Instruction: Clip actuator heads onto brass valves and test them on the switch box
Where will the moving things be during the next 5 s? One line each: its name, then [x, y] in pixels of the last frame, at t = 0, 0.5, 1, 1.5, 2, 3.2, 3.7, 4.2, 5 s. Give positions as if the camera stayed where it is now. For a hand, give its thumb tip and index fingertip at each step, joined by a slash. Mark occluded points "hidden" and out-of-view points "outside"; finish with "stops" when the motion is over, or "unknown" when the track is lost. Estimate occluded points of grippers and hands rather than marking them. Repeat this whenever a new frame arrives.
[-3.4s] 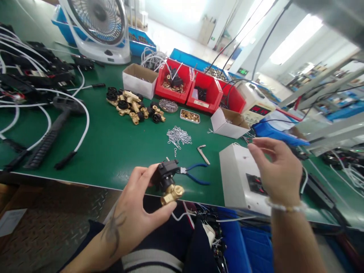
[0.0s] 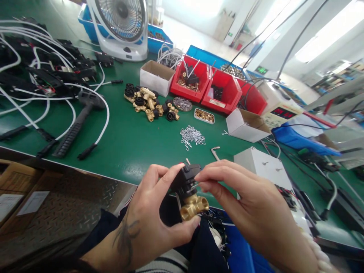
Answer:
brass valve with black actuator head: [191, 192] [191, 197] [187, 194] [179, 179] [179, 180] [187, 182] stops
blue-handled cutting pliers: hidden hidden hidden [204, 174] [218, 181] [204, 193] [277, 183] [324, 195] [277, 184]
small silver wire clip: [194, 186] [191, 188] [183, 182] [178, 179] [178, 178] hidden [187, 181] stops
left hand: [185, 207]/[183, 166] [186, 211]/[185, 167] [183, 209]/[183, 169] [178, 193]/[177, 161] [178, 192]/[177, 161] [184, 197]/[186, 164] stops
right hand: [205, 179]/[197, 188] [205, 180]/[195, 187] [197, 182]/[190, 190] [207, 182]/[205, 172] [230, 181]/[211, 182] [222, 188]/[213, 185] [243, 181]/[242, 171] [246, 179]/[246, 175] [241, 179]/[242, 178]

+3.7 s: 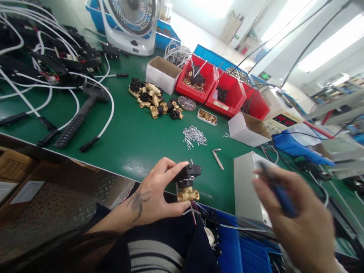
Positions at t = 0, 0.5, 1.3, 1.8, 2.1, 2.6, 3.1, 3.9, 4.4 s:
blue-handled cutting pliers: [276, 188] [322, 202] [277, 189] [210, 193] [212, 189] [292, 184] [212, 187] [212, 187] [187, 202]
left hand: [184, 198]/[190, 164] [185, 197]/[188, 164] [185, 197]/[189, 164] [186, 200]/[192, 165] [185, 198]/[189, 164] [185, 199]/[189, 164] [186, 197]/[190, 164] [187, 200]/[191, 165] [185, 205]/[195, 171]
right hand: [244, 184]/[244, 174] [247, 182]/[248, 179] [242, 182]/[243, 181] [227, 189]/[220, 189] [230, 186]/[225, 186] [244, 180]/[243, 178] [235, 185]/[232, 187] [221, 186]/[219, 187] [199, 184]/[193, 185]

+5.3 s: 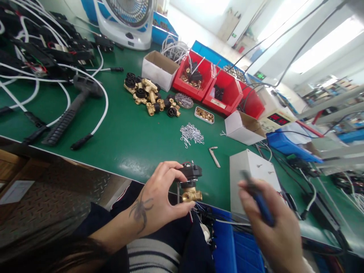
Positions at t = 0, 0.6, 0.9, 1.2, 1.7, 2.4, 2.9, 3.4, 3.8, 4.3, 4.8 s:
blue-handled cutting pliers: [258, 197] [210, 192] [209, 192] [253, 199] [212, 191] [214, 191] [311, 211] [208, 191] [207, 189] [277, 198] [205, 190]
right hand: [237, 191]/[234, 186] [225, 193]/[221, 191] [229, 192]/[225, 190] [237, 188]/[234, 187] [226, 189]/[219, 187] [228, 190]/[221, 188] [244, 186]/[243, 185] [226, 188]/[219, 188] [224, 190]/[217, 189] [239, 184]/[235, 182] [232, 190]/[221, 189]

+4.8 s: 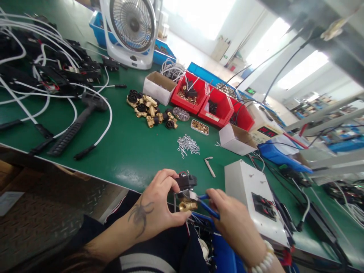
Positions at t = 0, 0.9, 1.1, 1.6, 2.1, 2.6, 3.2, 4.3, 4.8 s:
blue-handled cutting pliers: [200, 200] [244, 202] [204, 201] [229, 201] [203, 214] [264, 206] [229, 206] [265, 211] [216, 202]
right hand: [225, 199]/[215, 198] [230, 194]/[224, 191] [224, 199]/[215, 197] [208, 198]/[202, 188] [194, 207]/[183, 194] [232, 196]/[226, 192] [226, 201]/[219, 198] [234, 198]/[228, 194] [227, 199]/[220, 195]

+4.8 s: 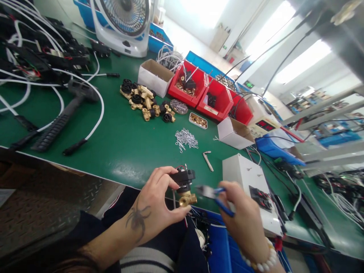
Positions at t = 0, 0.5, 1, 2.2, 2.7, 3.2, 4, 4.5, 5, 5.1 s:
brass valve with black actuator head: [184, 187] [183, 187] [180, 184] [218, 214] [189, 191] [184, 185] [183, 185] [186, 186] [207, 202] [209, 204]
blue-handled cutting pliers: [215, 196] [201, 195] [199, 182] [230, 188] [230, 188] [241, 185] [236, 197] [205, 181] stops
small silver wire clip: [186, 184] hidden hidden [218, 218] [190, 190] [184, 183] [185, 183] [186, 186] [207, 208] [210, 211]
left hand: [180, 200]/[176, 191] [179, 200]/[176, 189] [177, 197]/[172, 180] [204, 210]/[211, 221] [188, 203]/[181, 190] [183, 196]/[173, 186] [183, 197]/[174, 186] [188, 201]/[180, 184] [198, 202]/[205, 207] [200, 203]/[206, 208]
right hand: [226, 193]/[219, 190] [217, 191]/[208, 190] [197, 188]/[205, 178] [229, 218]/[231, 192] [201, 197]/[206, 172] [233, 193]/[217, 185] [218, 191]/[212, 185] [199, 188]/[204, 173] [218, 206]/[211, 176] [220, 206]/[212, 178]

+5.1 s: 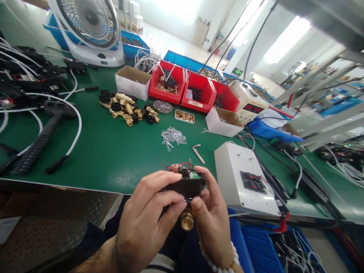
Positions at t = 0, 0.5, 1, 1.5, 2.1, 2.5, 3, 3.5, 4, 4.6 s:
brass valve with black actuator head: [186, 195] [181, 187] [181, 201] [185, 211] [186, 215] [184, 219] [185, 222] [185, 224] [180, 199] [176, 190]
small silver wire clip: [187, 201] [180, 191] hidden hidden hidden hidden hidden hidden [180, 203] [173, 194]
left hand: [177, 195]/[182, 199] [169, 186]/[166, 170] [197, 226]/[182, 182] [201, 240]/[185, 189] [200, 247]/[184, 192] [204, 249]/[186, 194] [204, 253]/[186, 195] [206, 254]/[188, 197] [174, 181]/[185, 184] [168, 176]/[177, 171]
right hand: [193, 194]/[192, 169] [187, 189]/[187, 165] [234, 151]/[238, 152] [230, 153]/[233, 155] [233, 149]/[235, 156] [231, 152]/[229, 152] stops

